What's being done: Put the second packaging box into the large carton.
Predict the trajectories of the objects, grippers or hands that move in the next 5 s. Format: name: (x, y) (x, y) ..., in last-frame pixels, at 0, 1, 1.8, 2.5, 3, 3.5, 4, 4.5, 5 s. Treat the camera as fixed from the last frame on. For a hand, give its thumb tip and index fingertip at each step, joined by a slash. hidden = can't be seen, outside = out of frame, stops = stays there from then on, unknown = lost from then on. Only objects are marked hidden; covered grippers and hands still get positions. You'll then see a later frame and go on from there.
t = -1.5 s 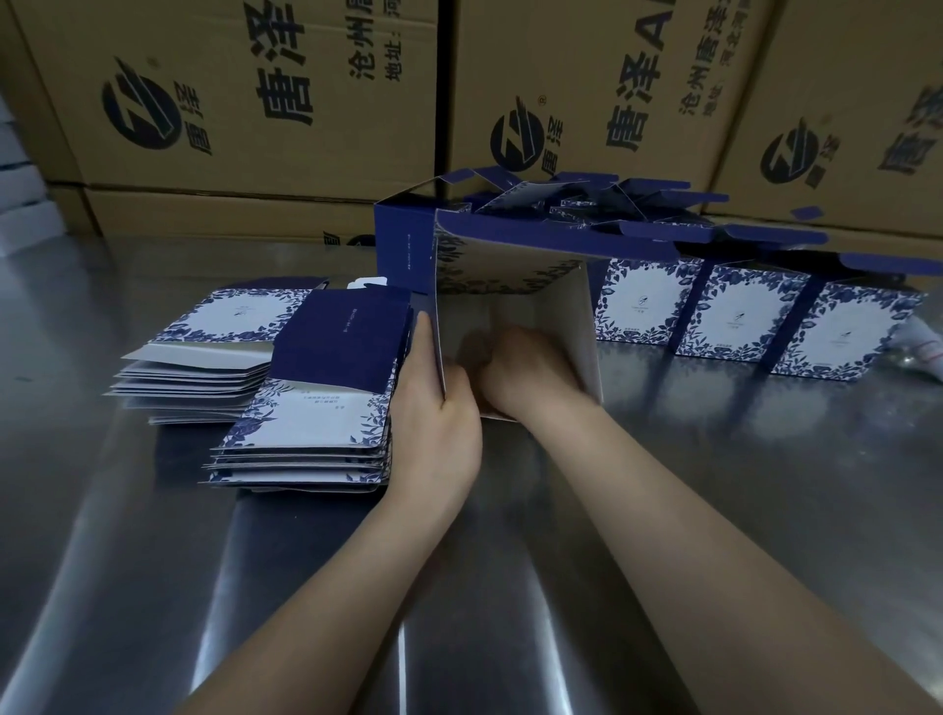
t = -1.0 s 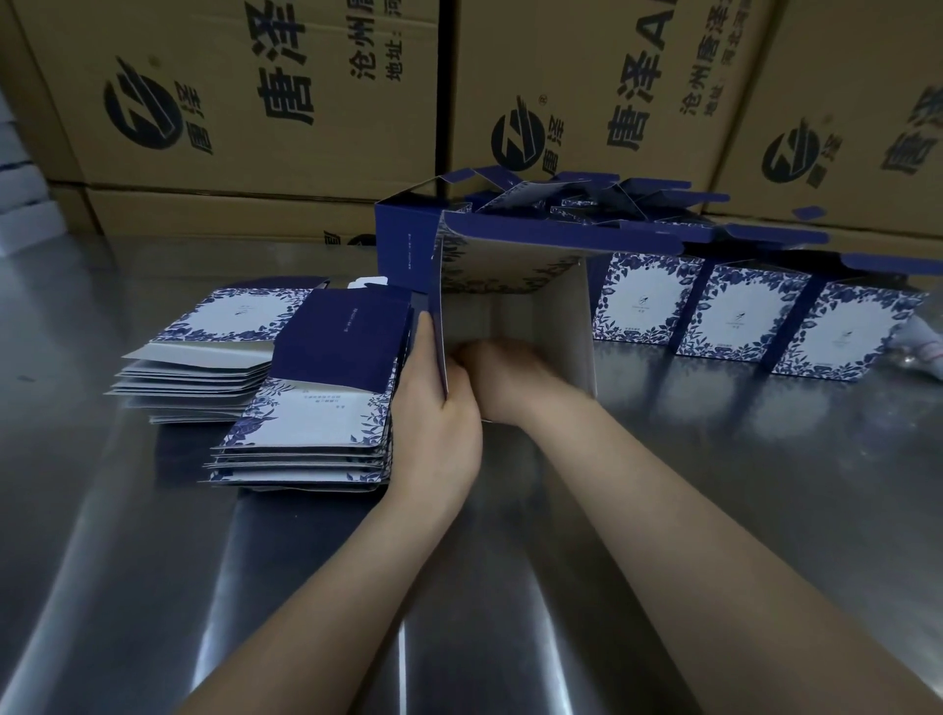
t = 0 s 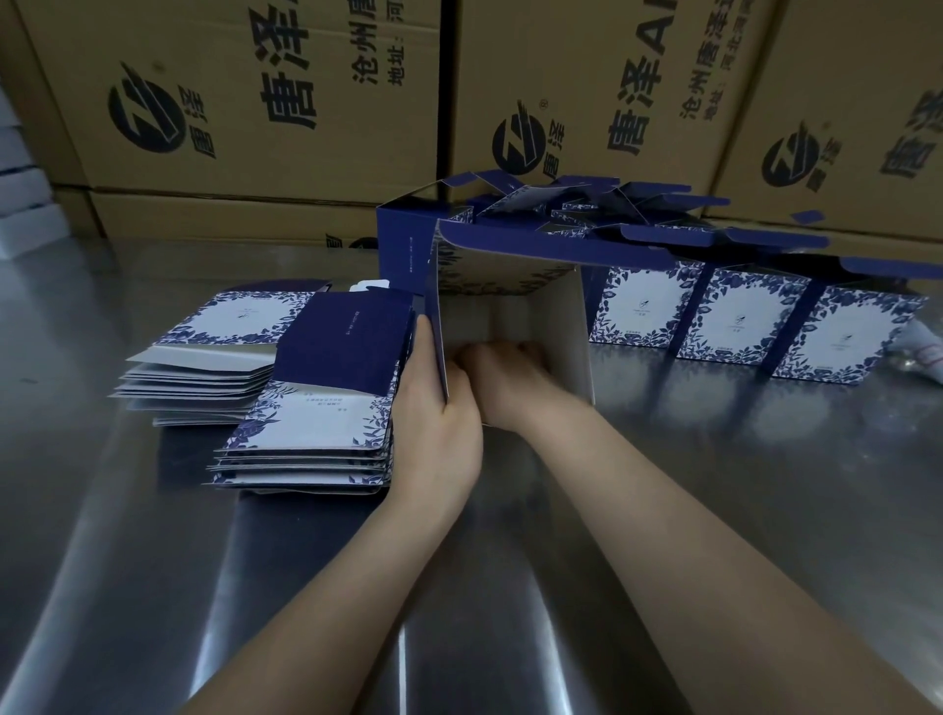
navy and white floral packaging box: (513, 324) (497, 311) (522, 342) (515, 388) (511, 399) stops
left hand: (443, 365)/(431, 319) (430, 351)/(419, 304) (435, 295)/(446, 251) (469, 352)/(497, 317) (447, 350)/(484, 339) (446, 333)/(473, 302) (445, 337)/(471, 303) (445, 339)/(476, 315) (436, 339)/(469, 319)
right hand: (447, 380)/(460, 393) (613, 270)/(566, 262) (577, 304)/(567, 253) (567, 306)/(559, 280) (559, 325)/(547, 306) (560, 334)/(548, 316) (555, 337)/(546, 317) (555, 344)/(548, 323) (555, 341)/(548, 325)

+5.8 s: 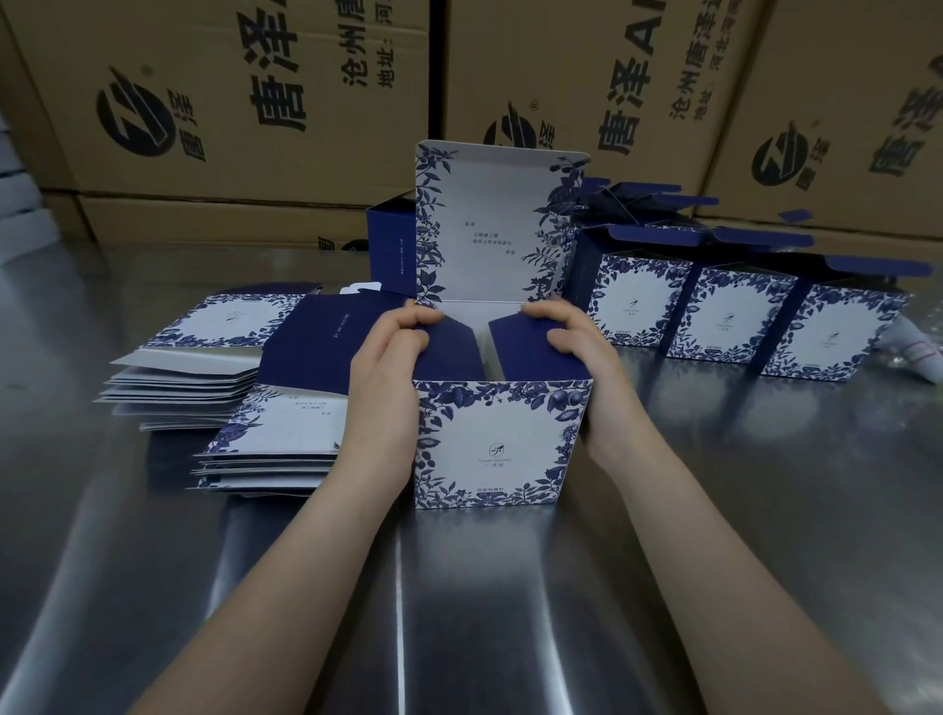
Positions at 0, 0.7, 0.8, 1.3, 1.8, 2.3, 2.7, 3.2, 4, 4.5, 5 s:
navy and white floral packaging box: (497, 400) (496, 400) (497, 400) (493, 398) (491, 381) (490, 378) (489, 376) (487, 375) (487, 373) (487, 373) (476, 365)
left hand: (421, 337)/(452, 314) (410, 324)/(424, 289) (400, 319)/(424, 297) (423, 339)/(425, 311) (447, 330)/(437, 298) (464, 351)/(478, 326) (468, 351)/(482, 328) (478, 349)/(483, 333) (438, 341)/(466, 323) (433, 337)/(461, 318) (439, 330)/(443, 295)
right hand: (546, 343)/(519, 316) (577, 314)/(545, 298) (578, 312)/(545, 302) (555, 325)/(538, 316) (535, 333)/(528, 323) (520, 353)/(521, 337) (510, 355)/(514, 337) (500, 351)/(510, 335) (535, 343)/(526, 332) (542, 339)/(534, 331) (499, 342)/(491, 325)

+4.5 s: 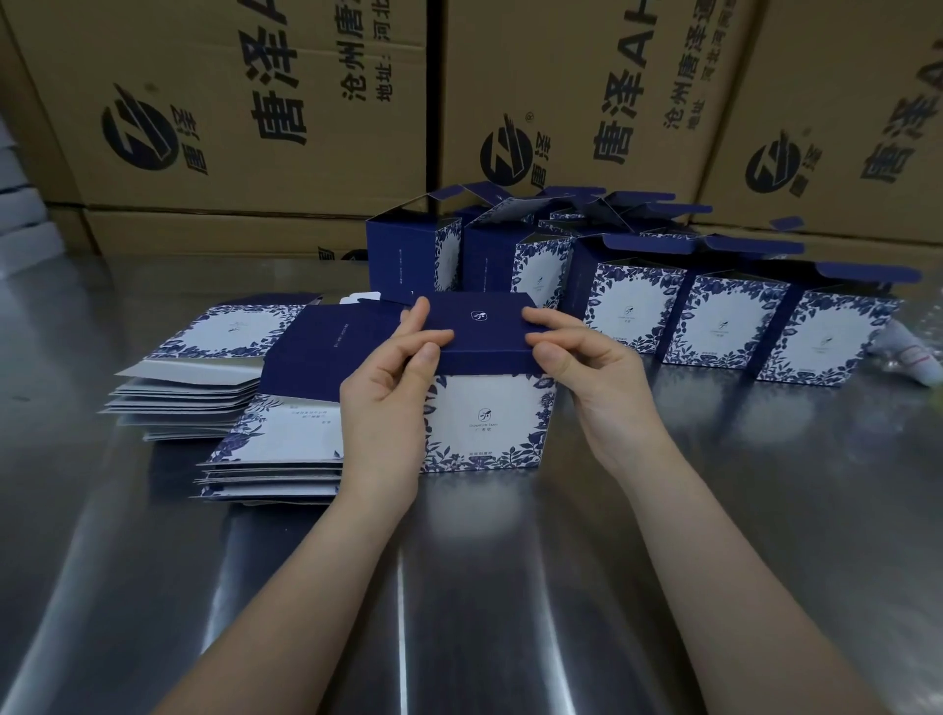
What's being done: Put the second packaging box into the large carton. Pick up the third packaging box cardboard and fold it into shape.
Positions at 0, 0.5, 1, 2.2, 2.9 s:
navy and white floral packaging box: (482, 382) (471, 374) (505, 346) (527, 292) (528, 285)
left hand: (430, 347)/(456, 329) (436, 340)/(439, 306) (430, 385)/(464, 367) (462, 399)/(495, 393) (385, 380)/(351, 347)
right hand: (536, 348)/(529, 340) (495, 351)/(486, 334) (532, 332)/(525, 313) (547, 320)/(549, 257) (460, 387)/(436, 386)

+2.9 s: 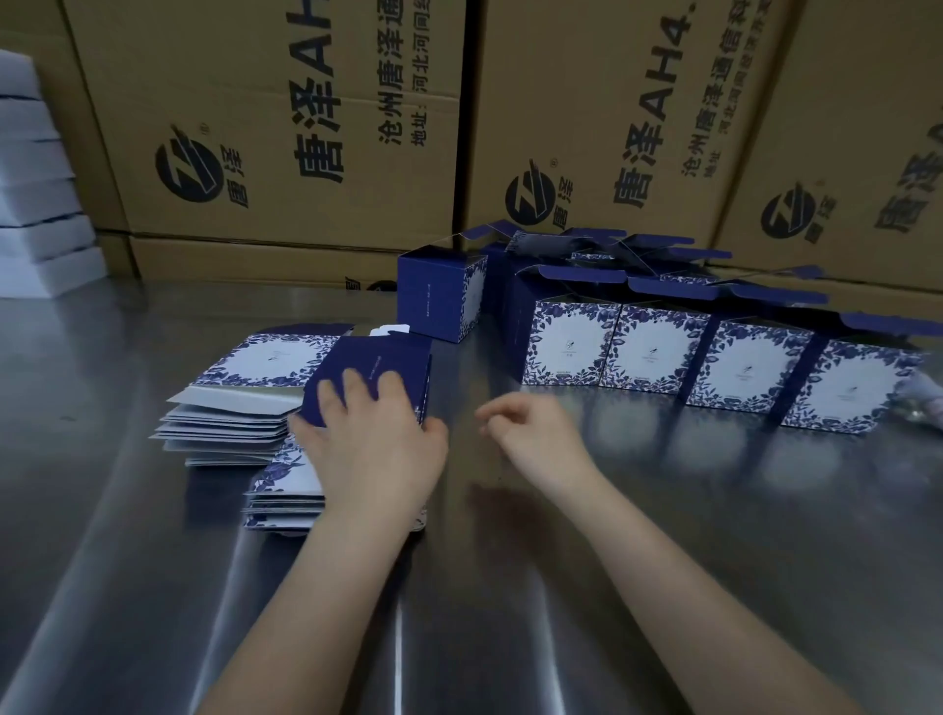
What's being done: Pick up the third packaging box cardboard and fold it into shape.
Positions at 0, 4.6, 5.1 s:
navy and white floral box cardboard: (351, 425) (469, 397) (482, 386)
right hand: (492, 423)/(470, 423) (480, 375)/(496, 318) (513, 357)/(509, 311)

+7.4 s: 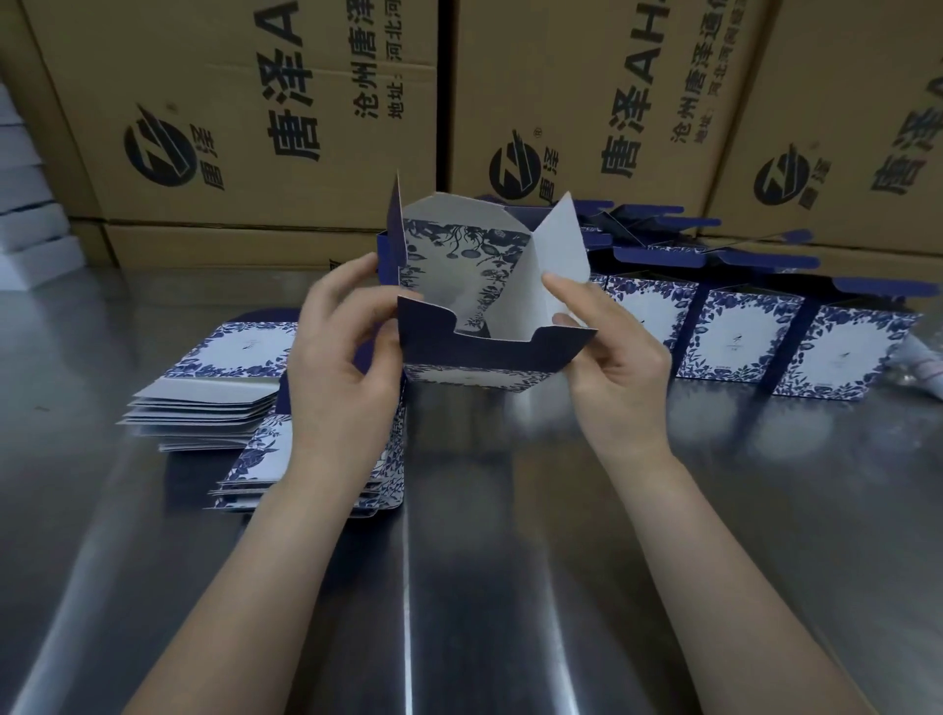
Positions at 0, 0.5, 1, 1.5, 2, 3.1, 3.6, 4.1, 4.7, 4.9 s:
navy and white floral box cardboard: (483, 299) (470, 307) (474, 314) (485, 320) (501, 327) (495, 359) (489, 363) (484, 366) (482, 367) (480, 375)
left hand: (380, 328)/(419, 296) (389, 340)/(364, 256) (422, 348)/(378, 269) (423, 358)/(413, 293) (467, 366)/(479, 311) (436, 357)/(445, 278) (420, 326)/(399, 274) (408, 321)/(390, 273) (401, 319)/(396, 282) (397, 318)/(397, 291)
right hand: (570, 337)/(560, 273) (570, 314)/(578, 251) (534, 327)/(579, 259) (553, 349)/(516, 286) (544, 330)/(555, 229) (527, 329)/(541, 274) (540, 316)/(547, 275) (547, 315)/(546, 276) (549, 308)/(541, 276) (550, 309)/(536, 282)

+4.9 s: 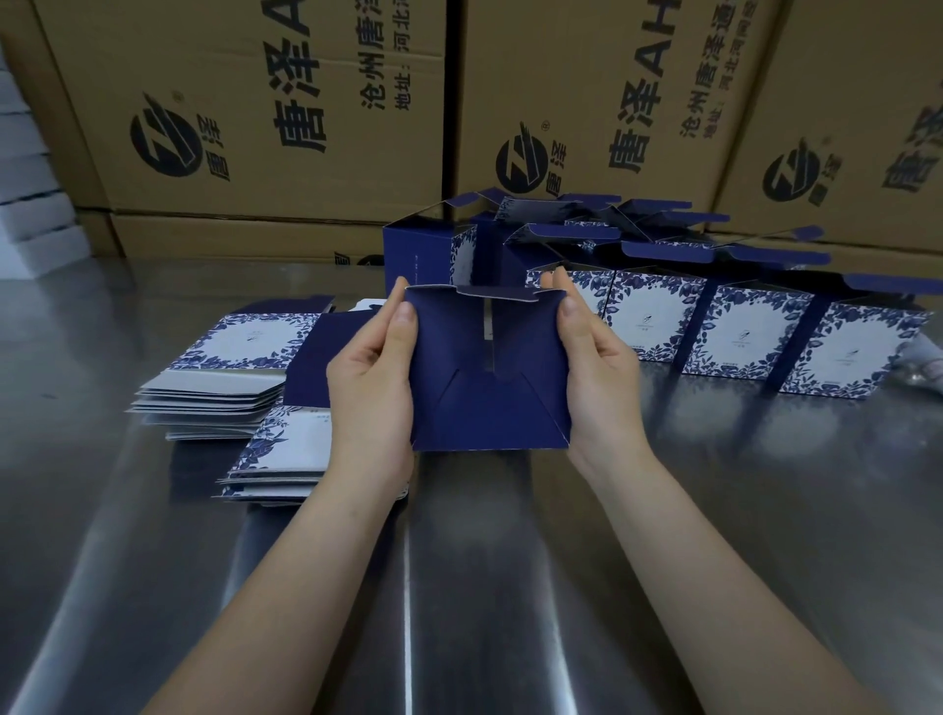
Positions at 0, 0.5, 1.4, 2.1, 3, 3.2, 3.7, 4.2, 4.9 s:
navy and white floral box cardboard: (488, 367) (495, 342) (502, 332) (497, 330) (496, 344) (497, 348) (493, 354) (492, 362) (498, 364)
left hand: (405, 308)/(405, 282) (418, 312)/(406, 257) (431, 316)/(410, 248) (432, 311)/(408, 247) (479, 346)/(425, 243) (488, 353)/(422, 239) (480, 364)/(428, 258) (476, 365)/(432, 266) (492, 387)/(437, 264)
right hand: (559, 301)/(545, 275) (567, 301)/(563, 252) (575, 303)/(584, 248) (564, 305)/(576, 242) (502, 352)/(547, 248) (497, 363)/(550, 242) (490, 361)/(538, 263) (488, 368)/(535, 283) (501, 353)/(522, 274)

